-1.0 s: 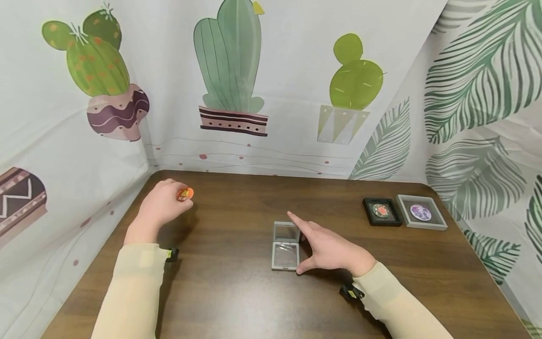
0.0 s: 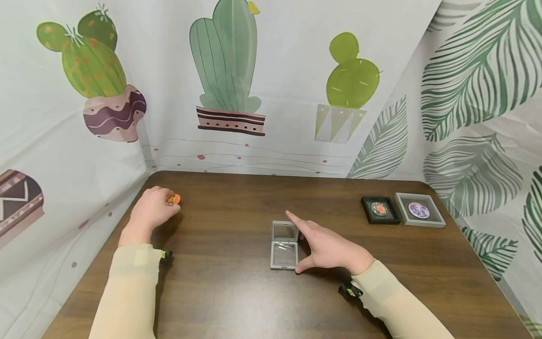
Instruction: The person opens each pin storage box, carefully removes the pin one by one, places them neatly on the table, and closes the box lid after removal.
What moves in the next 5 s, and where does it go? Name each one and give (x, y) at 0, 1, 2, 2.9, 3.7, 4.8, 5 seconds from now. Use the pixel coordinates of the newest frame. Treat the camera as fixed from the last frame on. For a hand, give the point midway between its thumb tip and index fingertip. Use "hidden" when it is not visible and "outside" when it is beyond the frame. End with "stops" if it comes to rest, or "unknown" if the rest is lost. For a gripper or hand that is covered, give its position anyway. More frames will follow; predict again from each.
left hand: (170, 201) (168, 204) (166, 202) (170, 190) (213, 193) (253, 213) (256, 216)

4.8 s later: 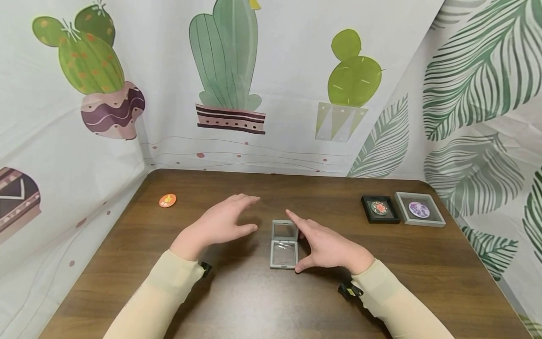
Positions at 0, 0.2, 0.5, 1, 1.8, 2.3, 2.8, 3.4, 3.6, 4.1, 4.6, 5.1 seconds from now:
left hand: (253, 212) (256, 215) (260, 219) (267, 224) (270, 231) (270, 236) (271, 238) (272, 239) (272, 240) (272, 241) (272, 241) (270, 246)
right hand: (286, 239) (286, 239) (286, 239) (286, 239) (287, 239) (286, 239) (287, 239) (284, 235) (285, 226) (286, 222) (286, 228) (285, 241)

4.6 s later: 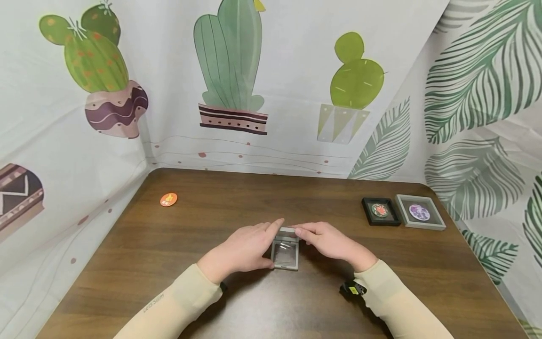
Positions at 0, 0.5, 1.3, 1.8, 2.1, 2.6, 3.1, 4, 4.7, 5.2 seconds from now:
left hand: (272, 241) (271, 246) (271, 249) (272, 253) stops
right hand: (287, 229) (286, 241) (285, 249) (284, 250) (284, 251) (284, 251) (284, 251) (283, 252) (285, 245) (305, 216)

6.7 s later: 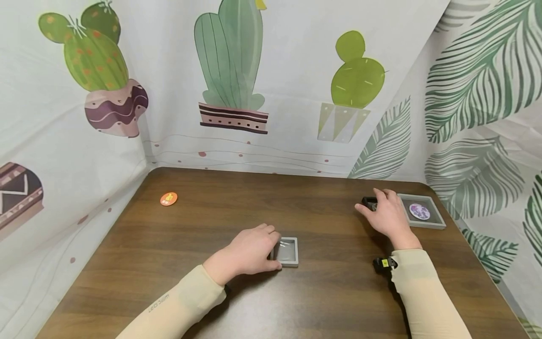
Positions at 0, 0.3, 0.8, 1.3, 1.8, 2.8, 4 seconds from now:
small gray pin box: (286, 251) (286, 251) (287, 251) (287, 251) (287, 252) (290, 251) (252, 224)
left hand: (272, 254) (272, 255) (272, 254) (272, 253) (276, 252) (283, 252) (246, 221)

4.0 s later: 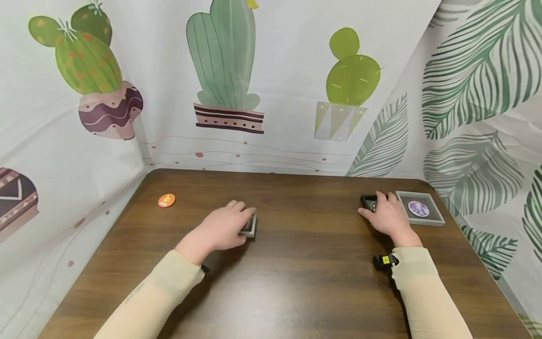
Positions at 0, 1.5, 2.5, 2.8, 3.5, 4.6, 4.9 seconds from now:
small gray pin box: (249, 224) (205, 202) (199, 199) (198, 200) hidden (187, 199) (187, 199)
left hand: (243, 222) (202, 202) (194, 198) (193, 198) (204, 197) (216, 198) (218, 198)

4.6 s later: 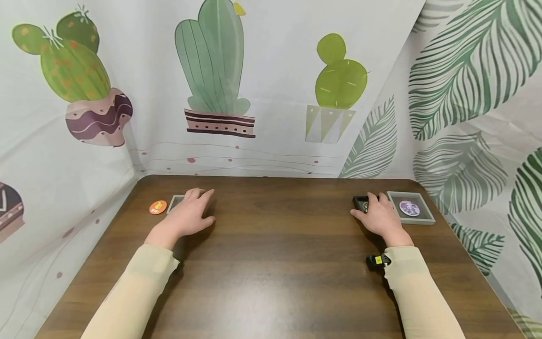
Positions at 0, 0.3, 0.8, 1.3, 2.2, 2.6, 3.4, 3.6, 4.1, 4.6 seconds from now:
black box with red and green pin: (362, 204) (360, 205) (343, 206) (325, 212) (293, 232) (287, 240) (282, 247) (281, 248) (280, 253) (277, 255)
left hand: (208, 203) (211, 203) (229, 210) (244, 219) (260, 237) (262, 242) (265, 252) (263, 252) (258, 254) (257, 256)
right hand: (355, 200) (353, 200) (336, 202) (316, 207) (285, 227) (278, 235) (273, 243) (273, 243) (275, 250) (279, 255)

